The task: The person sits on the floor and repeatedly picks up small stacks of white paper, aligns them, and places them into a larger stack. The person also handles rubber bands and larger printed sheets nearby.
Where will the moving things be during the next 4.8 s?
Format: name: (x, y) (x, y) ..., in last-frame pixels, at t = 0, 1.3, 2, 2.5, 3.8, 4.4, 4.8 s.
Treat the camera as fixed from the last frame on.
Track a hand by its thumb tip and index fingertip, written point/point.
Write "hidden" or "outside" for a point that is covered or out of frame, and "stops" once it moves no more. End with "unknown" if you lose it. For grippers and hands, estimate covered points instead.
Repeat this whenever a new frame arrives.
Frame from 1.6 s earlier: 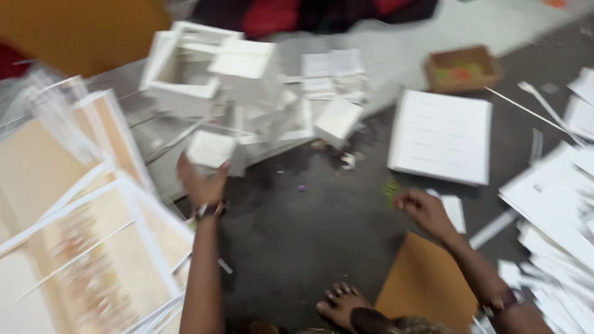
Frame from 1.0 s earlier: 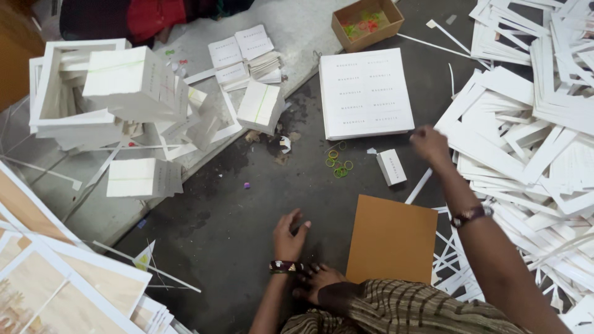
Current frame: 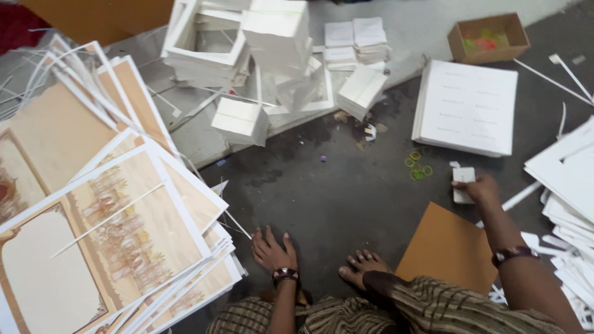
small stack of white cards: (463, 184) (282, 181) stops
batch of white die-cut card sheets: (467, 107) (467, 107) (463, 109) (459, 109) (433, 186) (370, 213) (378, 224)
left hand: (284, 235)/(267, 227) (286, 234)/(268, 227) (274, 235)/(256, 230) (273, 237)/(255, 231) (378, 170)/(397, 175) (331, 221)/(335, 210) (339, 230)/(340, 218)
right hand: (341, 270)/(349, 257) (443, 125)/(457, 115) (500, 135)/(507, 135) (489, 140)/(491, 151) (467, 210)/(458, 204) (399, 207)/(393, 201) (400, 220)/(396, 199)

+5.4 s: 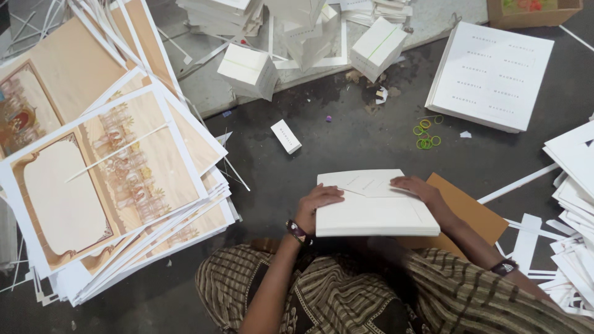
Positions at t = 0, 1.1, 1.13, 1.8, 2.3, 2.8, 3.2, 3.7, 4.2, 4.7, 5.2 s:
batch of white die-cut card sheets: (375, 203) (352, 186) (352, 185) (351, 187) (350, 186) (351, 185) (352, 186) (351, 186) (344, 187) stops
small stack of white cards: hidden hidden hidden hidden hidden hidden hidden (327, 167) (340, 131) (303, 170) (279, 140)
left hand: (338, 209)/(341, 198) (329, 163)/(332, 163) (330, 163)/(333, 163) (331, 171)/(337, 163) (333, 169)/(338, 163) (329, 165)/(335, 164) (314, 152)/(319, 164) (311, 151)/(317, 161) (303, 160)/(302, 153) (303, 167)/(304, 163) (263, 143)/(264, 135)
right hand: (403, 202)/(393, 186) (381, 177)/(380, 173) (383, 175)/(383, 171) (334, 147)/(339, 150) (341, 157)/(343, 151) (337, 167)/(340, 157) (334, 168)/(335, 157) (339, 175)/(333, 161) (344, 143)/(342, 135) (314, 170)/(313, 164) (288, 122)/(290, 124)

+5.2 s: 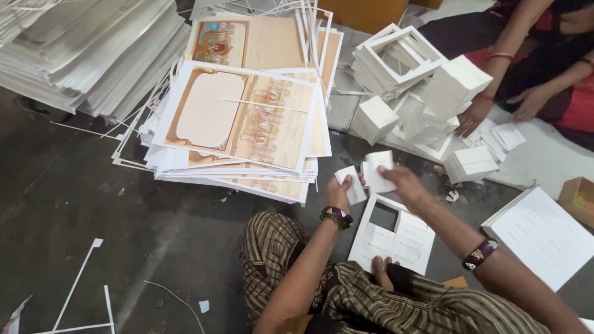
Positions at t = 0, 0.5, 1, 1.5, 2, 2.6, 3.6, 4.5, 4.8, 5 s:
batch of white die-cut card sheets: (394, 236) (394, 236) (394, 236) (397, 241) (398, 244) (395, 243) (391, 250) (387, 255) stops
small stack of white cards: (368, 177) (370, 201) (368, 176) (368, 176) (368, 176) (368, 176) (368, 176) (368, 176) (368, 176) hidden
small stack of white cards: hidden hidden hidden hidden hidden hidden (369, 240) (375, 238) (377, 196) (363, 178)
left hand: (349, 172)/(352, 168) (359, 202)/(363, 204) (358, 238)/(354, 232) (357, 235)/(355, 231) (369, 226)/(358, 228) (367, 225)/(358, 227) (356, 247)/(347, 246) (374, 244)/(368, 241) (357, 220)/(354, 216) (344, 233)/(344, 232)
right hand: (379, 171)/(375, 174) (366, 197)/(364, 199) (364, 177)/(375, 173) (367, 258)/(369, 238) (363, 255)/(363, 237) (364, 252)/(370, 247) (366, 241)/(368, 234) (379, 233)/(377, 227) (376, 191)/(376, 185) (361, 173)/(367, 167)

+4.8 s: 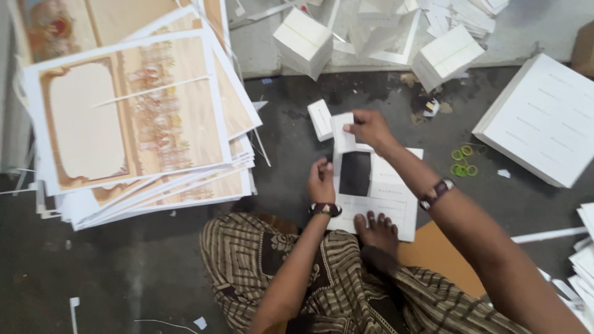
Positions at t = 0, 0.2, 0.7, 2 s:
small stack of white cards: (343, 133) (322, 117) stops
left hand: (331, 165)/(327, 161) (324, 182)/(325, 179) (360, 179)/(355, 171) (384, 164)/(375, 166)
right hand: (340, 127)/(338, 120) (316, 111)/(322, 101) (401, 129)/(412, 128) (411, 156)/(407, 159)

